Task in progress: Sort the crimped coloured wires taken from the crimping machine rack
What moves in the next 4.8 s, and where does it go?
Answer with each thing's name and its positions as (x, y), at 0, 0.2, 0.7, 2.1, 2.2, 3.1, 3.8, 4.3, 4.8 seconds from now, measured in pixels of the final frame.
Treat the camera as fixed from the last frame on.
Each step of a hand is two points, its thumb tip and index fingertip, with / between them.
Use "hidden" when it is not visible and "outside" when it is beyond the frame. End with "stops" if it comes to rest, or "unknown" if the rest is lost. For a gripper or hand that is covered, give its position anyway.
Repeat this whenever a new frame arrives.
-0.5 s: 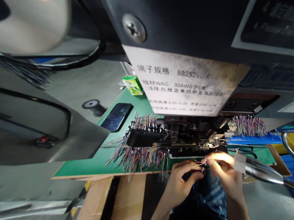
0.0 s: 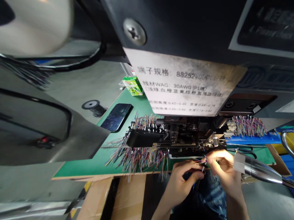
bundle of crimped coloured wires: (203, 167) (203, 167) (203, 164) (202, 167) (202, 167) (202, 166) (202, 163) (202, 163) (203, 178)
left hand: (202, 171)/(206, 174) (202, 171)/(206, 173) (201, 167)/(205, 168) (201, 171)/(205, 175) (200, 169)/(204, 173) (200, 169)/(204, 170) (201, 166)/(205, 168) (200, 166)/(204, 168) (205, 180)/(205, 183)
right hand: (207, 158)/(204, 161) (207, 156)/(204, 159) (206, 153)/(202, 152) (206, 157)/(205, 158) (206, 157)/(204, 157) (205, 156)/(202, 156) (205, 154)/(203, 153) (204, 153)/(202, 150) (208, 169)/(204, 170)

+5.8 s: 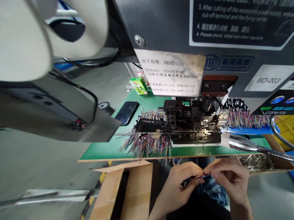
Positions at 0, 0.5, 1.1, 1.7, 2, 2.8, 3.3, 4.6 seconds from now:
bundle of crimped coloured wires: (202, 177) (198, 168) (198, 169) (192, 165) (186, 161) (183, 162) (182, 163) (184, 163)
left hand: (204, 177)/(209, 180) (201, 172)/(201, 174) (196, 154)/(201, 158) (181, 147)/(184, 148) (170, 147)/(170, 148) (163, 149)/(162, 150) (163, 148)/(159, 152) (166, 148)/(164, 151)
right hand: (209, 170)/(208, 173) (206, 172)/(206, 151) (198, 174)/(200, 176) (198, 168)/(194, 172) (199, 164)/(195, 165) (202, 173)/(198, 174) (203, 172)/(198, 177) (205, 175)/(202, 178)

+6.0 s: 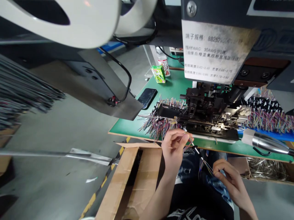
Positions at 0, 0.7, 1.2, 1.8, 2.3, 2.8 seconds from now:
bundle of crimped coloured wires: (200, 155) (199, 156) (199, 155) (212, 173) (213, 186) (211, 185)
left hand: (189, 135)/(184, 134) (188, 136)/(183, 137) (188, 136)/(183, 135) (216, 151)/(210, 145) (220, 156)/(214, 156) (217, 154)/(211, 153)
right hand: (215, 172)/(215, 180) (214, 172)/(214, 179) (214, 171)/(214, 179) (215, 166)/(213, 163) (215, 172)/(215, 175) (214, 173)/(215, 172)

